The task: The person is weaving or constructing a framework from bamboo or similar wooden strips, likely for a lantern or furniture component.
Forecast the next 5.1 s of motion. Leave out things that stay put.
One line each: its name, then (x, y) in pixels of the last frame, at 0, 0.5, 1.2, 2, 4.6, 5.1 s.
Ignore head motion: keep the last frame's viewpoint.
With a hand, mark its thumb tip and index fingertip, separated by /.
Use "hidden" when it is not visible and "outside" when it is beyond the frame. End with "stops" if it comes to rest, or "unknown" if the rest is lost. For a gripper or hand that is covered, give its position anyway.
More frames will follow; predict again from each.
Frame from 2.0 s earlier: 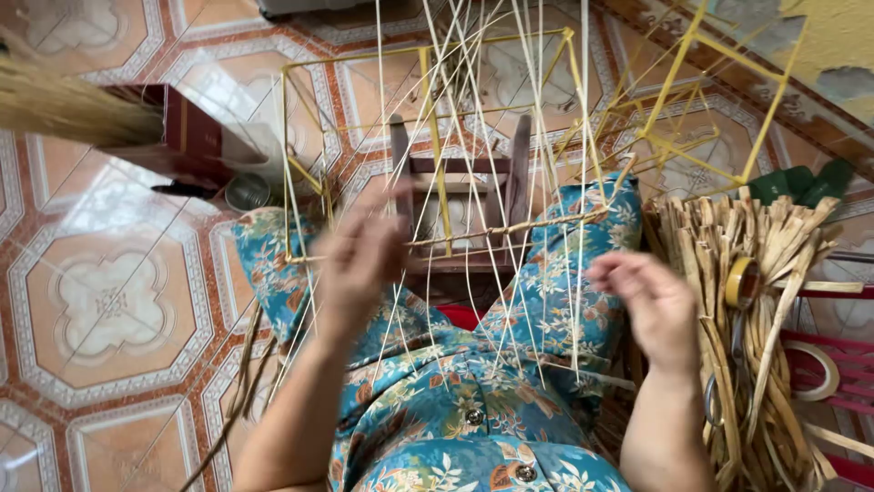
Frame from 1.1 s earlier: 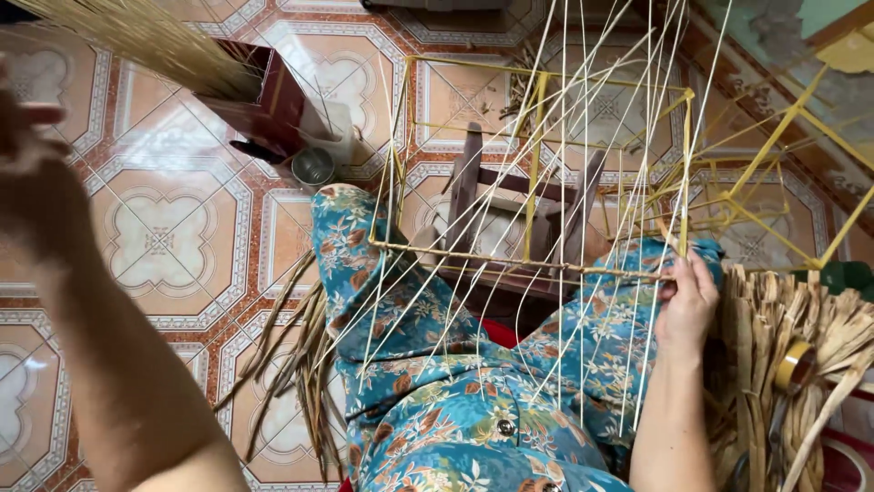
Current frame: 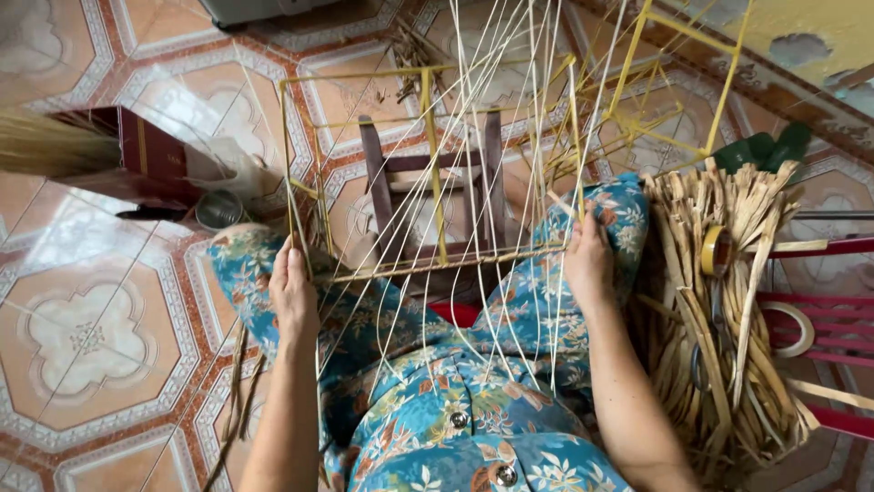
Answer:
yellow wire frame with white sticks: (434, 167) (447, 161) (448, 157) (446, 157) hidden (89, 377)
bare yellow wire frame: (676, 75) (676, 75) (676, 75) (676, 75) (677, 51) (680, 62)
left hand: (295, 253)/(296, 234) (319, 284)/(288, 263) (334, 304)/(319, 284) (444, 234)/(391, 162) unknown
right hand: (576, 232)/(591, 203) (585, 231)/(591, 206) (580, 227)/(589, 203) (578, 232)/(598, 200) (613, 112)/(638, 105) (639, 103)/(644, 100)

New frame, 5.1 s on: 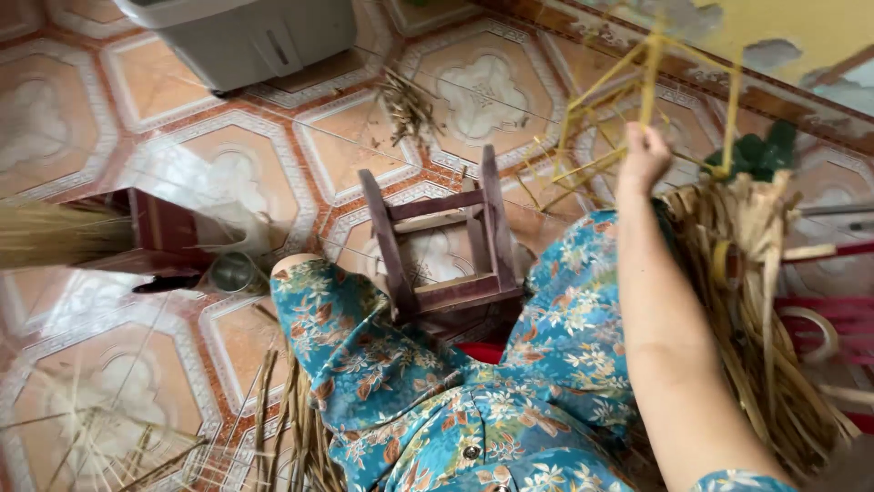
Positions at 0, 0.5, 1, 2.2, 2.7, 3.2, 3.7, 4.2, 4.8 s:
bare yellow wire frame: (662, 89) (670, 54) (519, 197) (443, 228) (441, 225) (438, 226) (458, 235) stops
tan dried fiber strip: hidden hidden hidden hidden hidden (701, 299) (686, 288) (585, 254) (505, 316)
right hand: (627, 129)/(632, 126) (765, 95)/(751, 89) (717, 98)/(702, 112) (642, 243)/(649, 224) (749, 306)/(765, 298) (680, 290)/(697, 286) (694, 290)/(696, 285) (711, 286)/(709, 285) (520, 332)/(526, 315)

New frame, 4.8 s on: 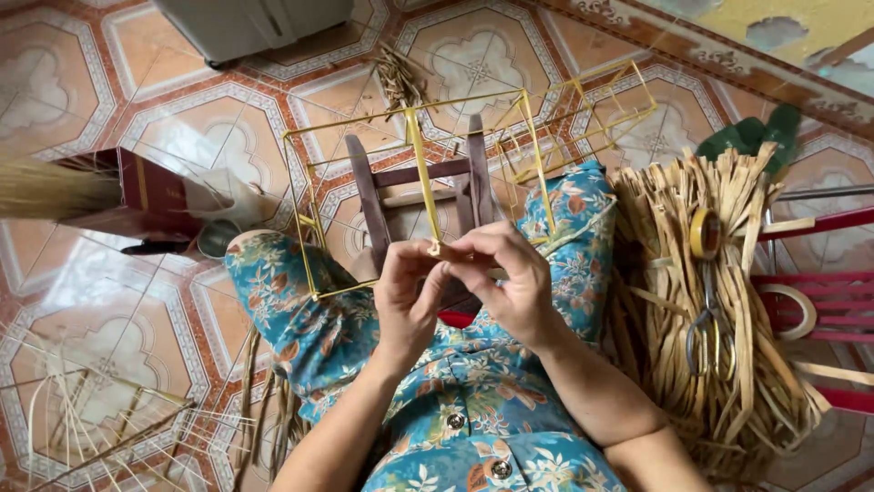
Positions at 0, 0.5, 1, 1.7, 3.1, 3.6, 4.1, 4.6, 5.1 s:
tan dried fiber strip: (444, 253) (427, 248) (442, 255) (461, 277) (268, 306) (383, 284) (716, 297) (592, 260) (638, 255)
left hand: (446, 268)/(436, 253) (437, 263)/(425, 257) (437, 269)/(425, 266) (443, 275)/(435, 272) (102, 265)/(105, 249) (315, 244)/(324, 246) (273, 279)/(257, 262) (473, 276)/(482, 253) (632, 276)/(634, 236)
right hand: (455, 265)/(459, 248) (445, 252)/(445, 242) (451, 243)/(448, 239) (461, 224)/(454, 222) unknown

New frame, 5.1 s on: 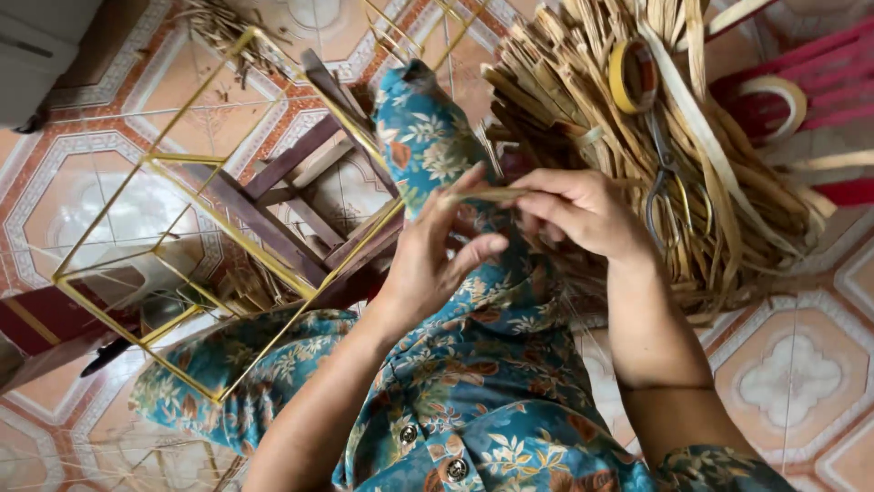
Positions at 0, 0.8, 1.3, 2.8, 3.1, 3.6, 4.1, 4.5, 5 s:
tan dried fiber strip: (503, 195) (461, 226) (478, 215) (481, 203) (454, 211) (475, 259) (481, 209) (421, 234) (410, 280)
bundle of thin white sticks: hidden hidden hidden hidden (521, 164) (547, 68) (443, 134) outside (729, 49)
left hand: (491, 237)/(481, 182) (410, 143)/(427, 164) (425, 133)/(430, 161) (431, 143)/(444, 167) (402, 136)/(421, 155) (381, 182)/(408, 190) (440, 139)/(467, 138) (348, 180)/(375, 187) (333, 243)/(355, 246)
right hand: (528, 198)/(511, 195) (509, 221)/(502, 214) (516, 238)/(509, 233) (526, 154)/(519, 152) (529, 146)/(523, 145) (535, 100)/(509, 113) (486, 183)/(468, 164) (835, 2)/(787, 29) outside

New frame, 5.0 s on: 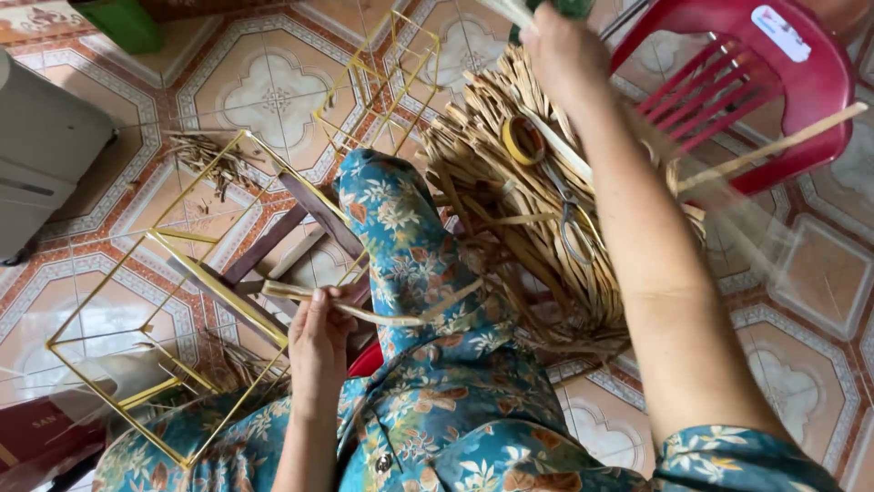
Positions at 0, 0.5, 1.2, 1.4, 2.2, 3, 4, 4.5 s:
bare yellow wire frame: (212, 294) (212, 294) (212, 294) (212, 294) (311, 219) (310, 197) (295, 208) (301, 203)
tan dried fiber strip: (389, 320) (395, 322) (338, 341) (364, 281) (342, 215) (253, 378) (229, 453) (151, 347)
bundle of thin white sticks: (615, 102) (589, 155) (475, 200) stops
left hand: (316, 293)/(336, 294) (325, 310)/(334, 298) (336, 346)/(332, 330) (211, 413)/(165, 415) (185, 406)/(215, 382) (187, 431)/(193, 411) (197, 432)/(181, 434) (198, 419)/(190, 416)
right hand: (527, 35)/(541, 36) (536, 109)/(545, 92) (366, 344)/(350, 329) (371, 295)/(360, 298) (357, 237)/(371, 242) (275, 380)/(294, 388) (257, 473)/(269, 468) (135, 355)/(137, 373)

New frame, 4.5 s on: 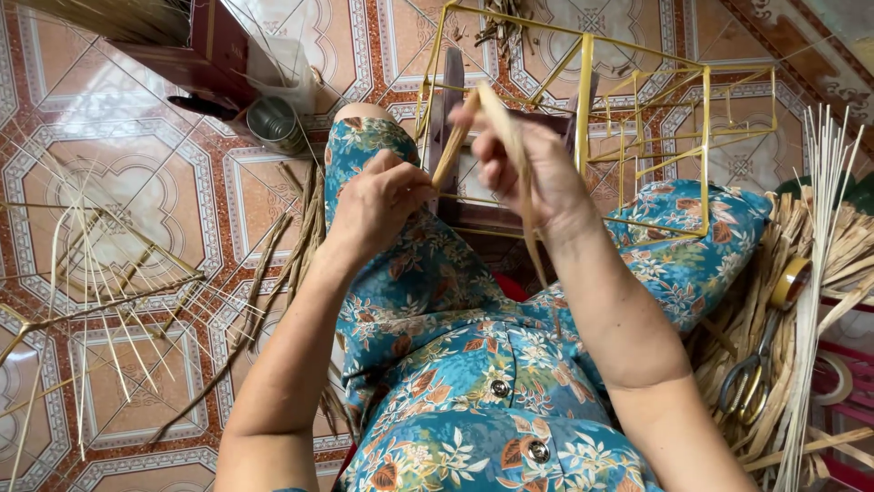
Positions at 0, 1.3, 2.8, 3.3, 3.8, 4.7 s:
bare yellow wire frame: (574, 126) (594, 124) (583, 122) (564, 133) (570, 125) (571, 127)
tan dried fiber strip: (494, 116) (468, 167) (440, 127) (458, 122) (504, 111) (498, 112)
bundle of thin white sticks: (813, 287) (813, 287) (813, 287) (779, 328) (794, 319) (797, 307)
left hand: (430, 194)/(425, 184) (441, 201)/(440, 184) (422, 173)/(429, 172) (418, 171)/(423, 166) (416, 168)/(422, 160) (415, 170)/(418, 169)
right hand: (500, 112)/(466, 121) (492, 169)/(464, 171) (528, 173)/(528, 162) (783, 358)/(795, 362) (821, 365)/(825, 362) (810, 341)/(813, 335)

